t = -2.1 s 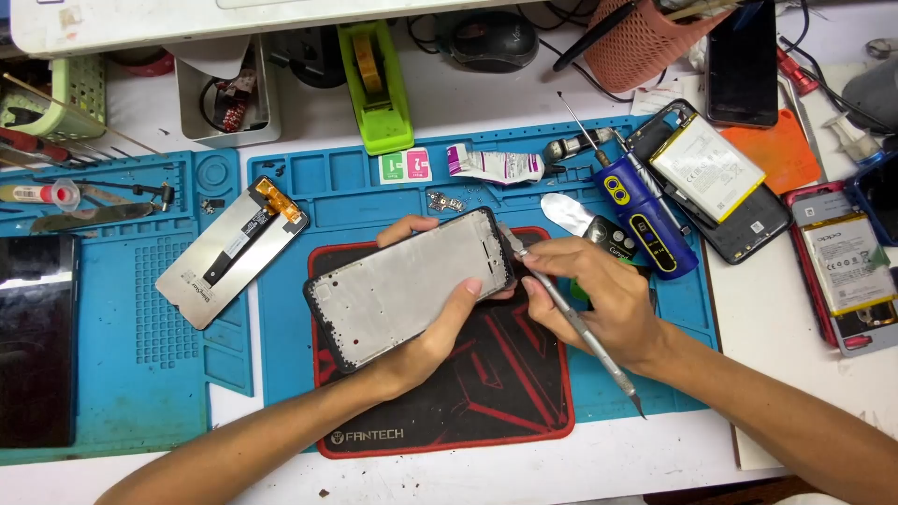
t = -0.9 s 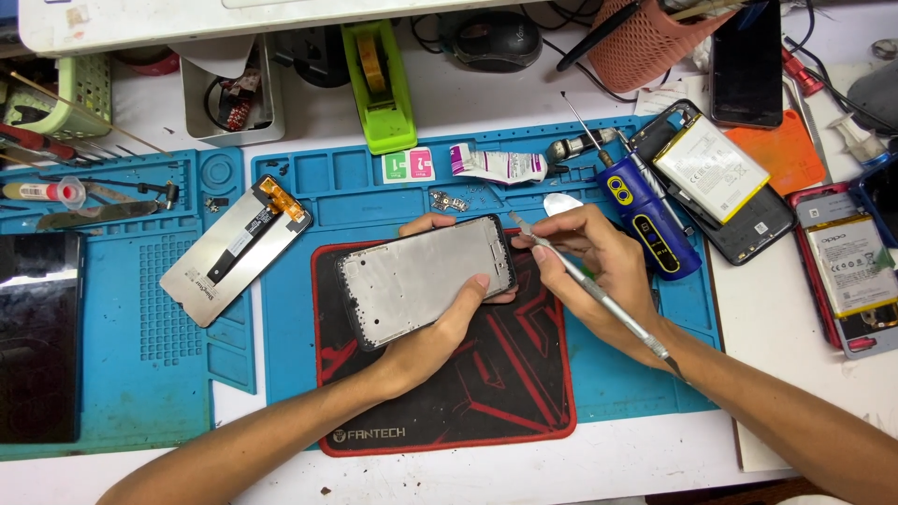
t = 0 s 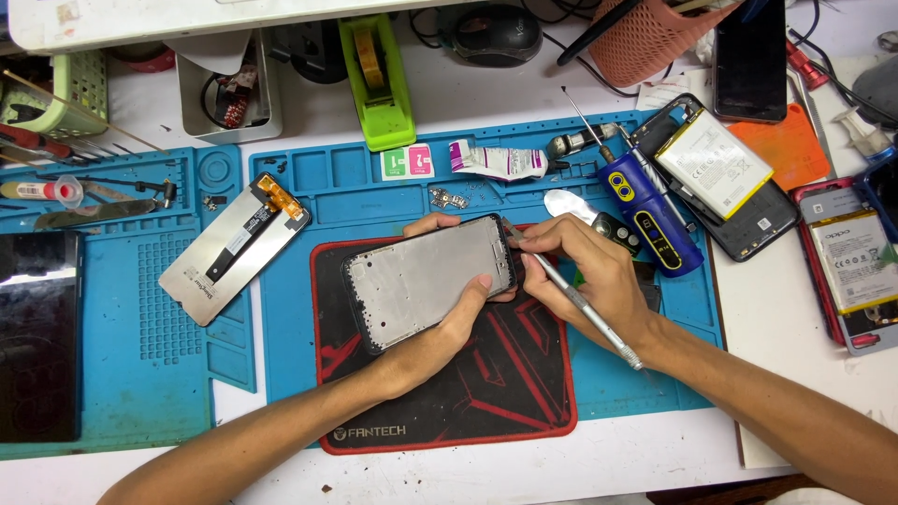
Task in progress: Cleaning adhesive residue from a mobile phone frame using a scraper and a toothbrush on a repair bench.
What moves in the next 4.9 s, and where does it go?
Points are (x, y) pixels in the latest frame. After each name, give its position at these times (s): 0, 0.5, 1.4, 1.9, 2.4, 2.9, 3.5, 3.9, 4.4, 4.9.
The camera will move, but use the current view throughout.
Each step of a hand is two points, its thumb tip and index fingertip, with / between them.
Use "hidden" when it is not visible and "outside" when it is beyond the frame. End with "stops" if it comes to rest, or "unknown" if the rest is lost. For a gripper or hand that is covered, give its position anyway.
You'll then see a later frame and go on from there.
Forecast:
black phone frame with silver plate: (428, 282) (422, 264) stops
silver metal scraper knife: (575, 296) (593, 294) (583, 322) (580, 322) (580, 321) (580, 320) (576, 321) (570, 322) (585, 297) (590, 304)
left hand: (488, 272)/(487, 264) (480, 262)/(519, 288) (474, 269)/(505, 277) (469, 261)/(507, 276) (440, 225)/(477, 242) (386, 232)/(414, 242) (468, 251)/(507, 267) (475, 253)/(517, 269) (476, 255)/(515, 275) (475, 261)/(514, 284)
right hand: (524, 258)/(528, 250) (531, 249)/(529, 249) (523, 261)/(527, 265) (526, 256)/(531, 267) (524, 257)/(533, 268) (525, 256)/(530, 265) (522, 260)/(530, 266) (518, 256)/(525, 267) (533, 242)/(534, 237) (534, 251)/(530, 249)

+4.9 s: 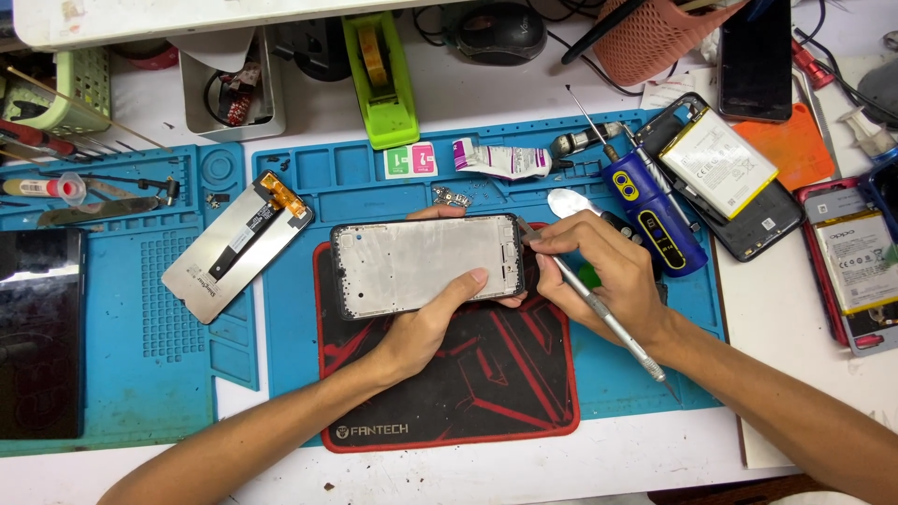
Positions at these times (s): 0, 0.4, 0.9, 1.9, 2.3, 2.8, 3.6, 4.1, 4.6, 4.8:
silver metal scraper knife: (595, 304) (593, 305) (612, 294) (588, 323) (588, 320) (589, 312) (608, 299) (605, 320) (601, 320) (611, 312)
left hand: (480, 261)/(519, 284) (479, 266)/(518, 291) (469, 263)/(513, 296) (491, 278)/(462, 218) (489, 270)/(466, 216) (474, 270)/(463, 214) (480, 280)/(484, 220) (472, 273)/(466, 222) (476, 275)/(475, 225) (483, 278)/(484, 225)
right hand: (539, 251)/(535, 249) (537, 250)/(535, 252) (546, 256)/(543, 261) (532, 258)/(534, 262) (530, 252)/(533, 259) (532, 255)/(535, 259) (539, 265)/(537, 271) stops

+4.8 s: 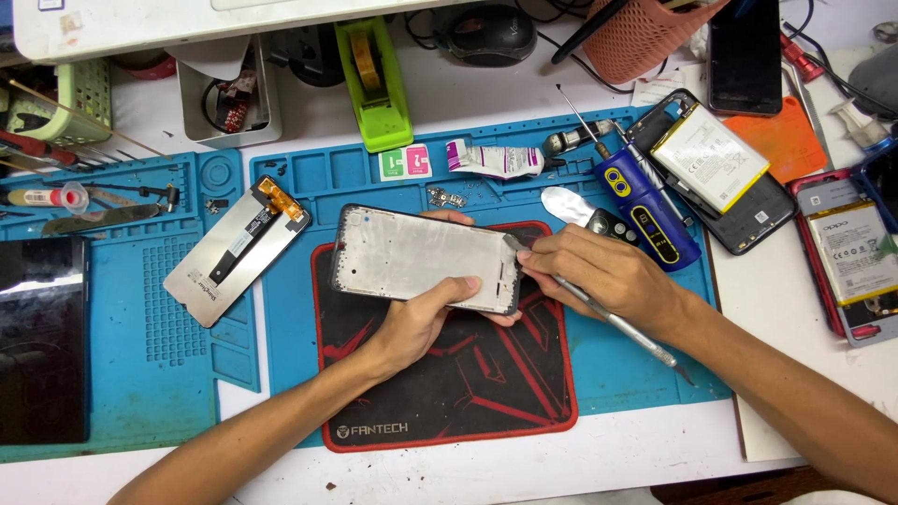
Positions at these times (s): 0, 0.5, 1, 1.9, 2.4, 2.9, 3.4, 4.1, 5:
black phone frame with silver plate: (427, 260) (433, 290) (437, 294) (426, 269) (385, 268) (360, 240) (360, 198) (384, 182) (386, 185)
silver metal scraper knife: (599, 310) (597, 284) (574, 328) (595, 293) (574, 323) (545, 308) stops
blue electric glue remover tool: (645, 209) (645, 209) (645, 209) (645, 209) (645, 209) (634, 198) (618, 222) (617, 250) (617, 258)
left hand: (473, 279)/(473, 227) (484, 292)/(470, 242) (504, 293)/(491, 275) (483, 268)/(477, 234) (452, 254)/(442, 202) (445, 250)/(446, 207) (437, 243)/(457, 199) (443, 246)/(455, 203) (446, 249)/(455, 200)
right hand: (530, 263)/(530, 268) (516, 248)/(520, 233) (532, 248)/(542, 253) (539, 238)/(545, 250) (539, 262)/(528, 258) (600, 227)/(651, 166) (594, 255)/(599, 199) (592, 288)/(598, 227) (595, 291)/(585, 225)

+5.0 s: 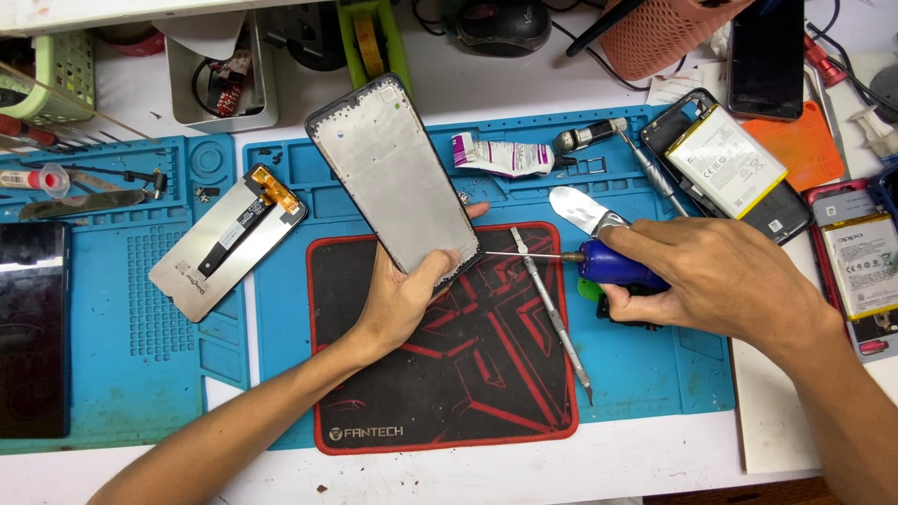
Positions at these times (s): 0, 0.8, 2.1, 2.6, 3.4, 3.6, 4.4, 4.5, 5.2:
black phone frame with silver plate: (393, 180) (406, 179) (414, 183) (417, 181) (422, 194) (409, 188) (441, 200) stops
blue electric glue remover tool: (631, 265) (635, 252) (635, 266) (633, 263) (647, 242) (649, 237) (628, 248) (628, 247) (629, 256)
left hand: (453, 250)/(465, 199) (454, 254)/(477, 214) (459, 256)/(482, 215) (459, 257)/(489, 218) (467, 264)/(480, 192) (464, 256)/(486, 206) (399, 212)/(473, 211) (399, 212)/(477, 217) (404, 213)/(474, 207)
right hand: (605, 298)/(598, 228) (610, 293)/(617, 222) (608, 303)/(608, 234) (607, 306)/(614, 239) (616, 268)/(630, 214) (623, 264)/(631, 209) (595, 283)/(605, 219) (595, 281)/(605, 219) (595, 288)/(609, 236)

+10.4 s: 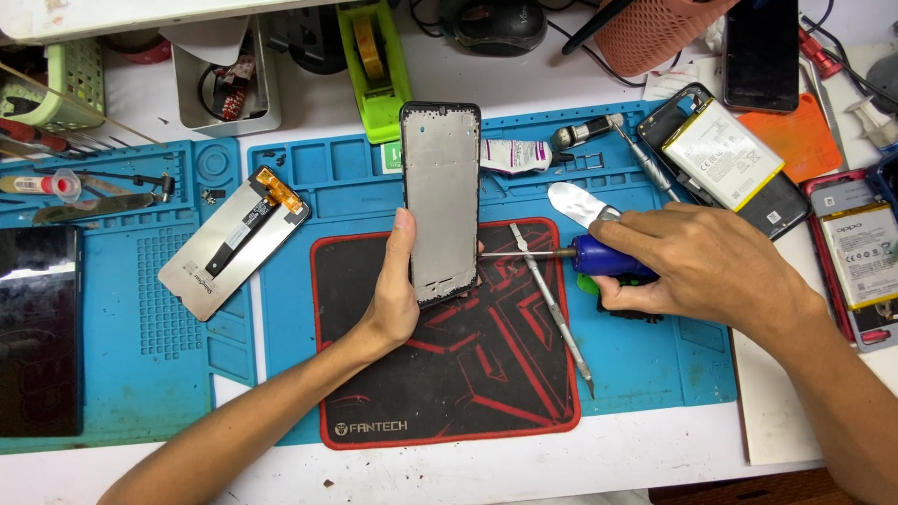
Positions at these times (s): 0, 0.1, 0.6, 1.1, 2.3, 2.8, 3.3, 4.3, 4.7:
black phone frame with silver plate: (441, 203) (439, 202) (443, 202) (432, 199) (444, 240) (444, 250) stops
blue electric glue remover tool: (623, 257) (622, 259) (626, 253) (620, 266) (639, 227) (634, 226) (639, 219) (640, 224) (641, 229)
right hand: (595, 279)/(602, 237) (592, 286)/(597, 238) (594, 281)/(607, 236) (591, 290)/(591, 241) (605, 253)/(606, 199) (604, 248)/(607, 195) (606, 244)/(624, 190) (603, 255)/(620, 199) (603, 261)/(619, 203)

